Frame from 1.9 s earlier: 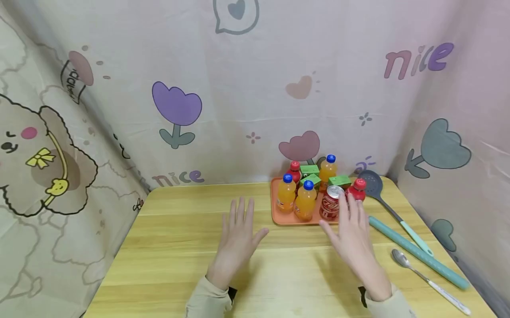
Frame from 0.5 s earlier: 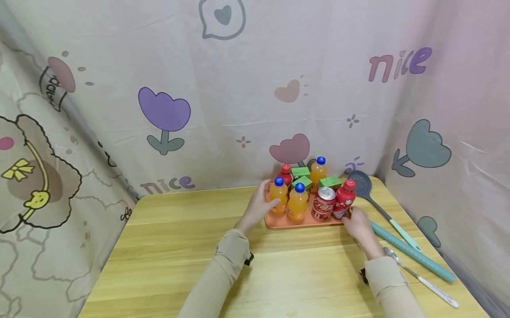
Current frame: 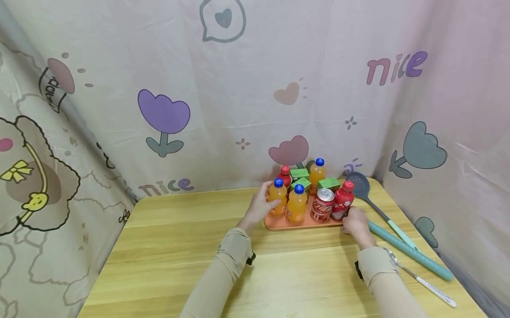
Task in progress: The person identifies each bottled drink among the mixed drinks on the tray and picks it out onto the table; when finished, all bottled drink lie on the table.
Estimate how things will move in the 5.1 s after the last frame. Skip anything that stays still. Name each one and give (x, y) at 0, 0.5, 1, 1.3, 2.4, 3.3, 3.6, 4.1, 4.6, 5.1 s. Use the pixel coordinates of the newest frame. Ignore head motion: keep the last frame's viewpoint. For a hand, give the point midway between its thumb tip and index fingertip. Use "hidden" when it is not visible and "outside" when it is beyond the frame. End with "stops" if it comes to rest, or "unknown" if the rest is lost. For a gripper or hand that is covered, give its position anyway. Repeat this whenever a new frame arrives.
orange drink bottle with blue cap: (277, 198) (278, 198) (272, 197) (257, 191) (205, 188) (193, 191) stops
left hand: (273, 191) (274, 192) (268, 191) (252, 185) (195, 184) (182, 186) stops

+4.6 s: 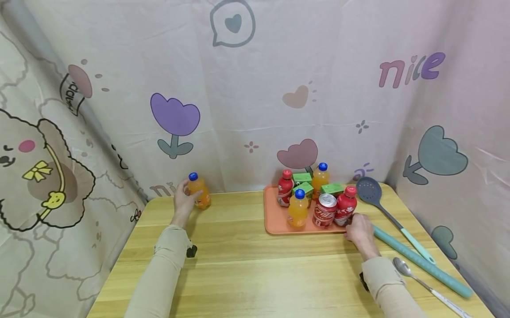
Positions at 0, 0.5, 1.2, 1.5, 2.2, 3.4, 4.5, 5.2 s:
orange drink bottle with blue cap: (298, 210) (298, 210) (298, 210) (298, 210) (298, 210) (297, 211) (276, 201) (241, 192)
left hand: (188, 186) (188, 185) (180, 179) (196, 170) (284, 193) (294, 201) (271, 189) (233, 181)

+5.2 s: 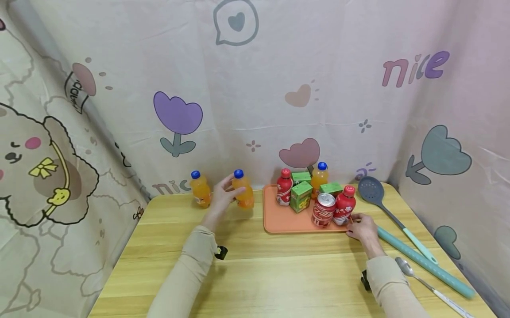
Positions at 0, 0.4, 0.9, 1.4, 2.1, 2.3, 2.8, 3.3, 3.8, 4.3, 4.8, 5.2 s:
orange drink bottle with blue cap: (243, 190) (227, 187) (225, 187) stops
red drink bottle with red cap: (284, 187) (284, 187) (284, 187) (284, 187) (284, 187) (284, 187) (284, 187) (285, 187) (285, 186) (276, 184) (267, 179) (257, 178)
left hand: (235, 180) (218, 177) (217, 178) (215, 178) (233, 164) (250, 168) (270, 176) (280, 180) (281, 181) (270, 178) (258, 171) (250, 170)

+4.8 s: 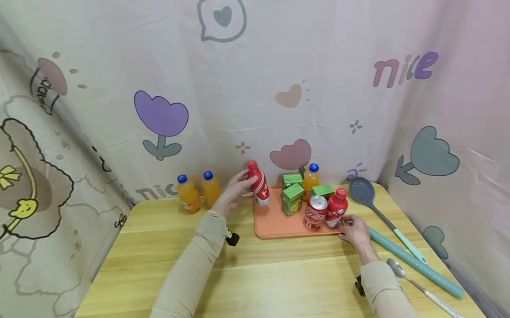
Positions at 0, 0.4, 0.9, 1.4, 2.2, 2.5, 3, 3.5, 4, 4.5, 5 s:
red drink bottle with red cap: (258, 183) (248, 181) (240, 181) (237, 184) stops
left hand: (249, 173) (240, 172) (232, 173) (231, 175) (230, 178) (229, 178) (231, 168) (280, 174) (318, 190) (336, 201) (337, 202)

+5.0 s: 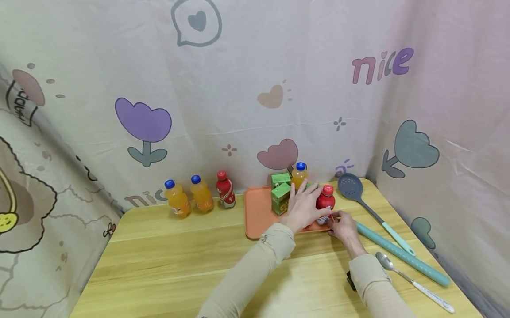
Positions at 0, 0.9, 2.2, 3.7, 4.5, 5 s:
red drink bottle with red cap: (325, 205) (332, 199) (285, 189) (212, 199) (183, 208) (182, 210)
left hand: (324, 199) (333, 194) (280, 179) (200, 192) (173, 200) (173, 204)

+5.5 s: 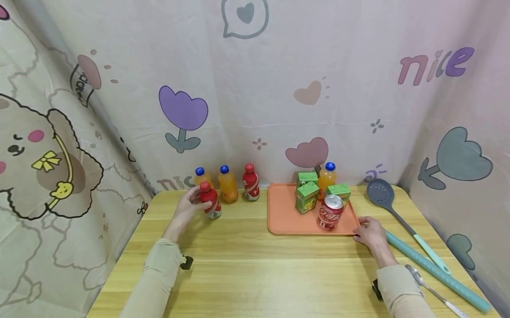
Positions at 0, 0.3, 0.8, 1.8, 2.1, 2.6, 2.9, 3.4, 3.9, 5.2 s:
orange drink bottle with blue cap: (327, 180) (327, 180) (327, 180) (327, 180) (327, 180) (327, 180) (327, 180) (327, 180) (328, 180) (325, 162)
left hand: (201, 195) (201, 195) (200, 177) (295, 175) (306, 174) unknown

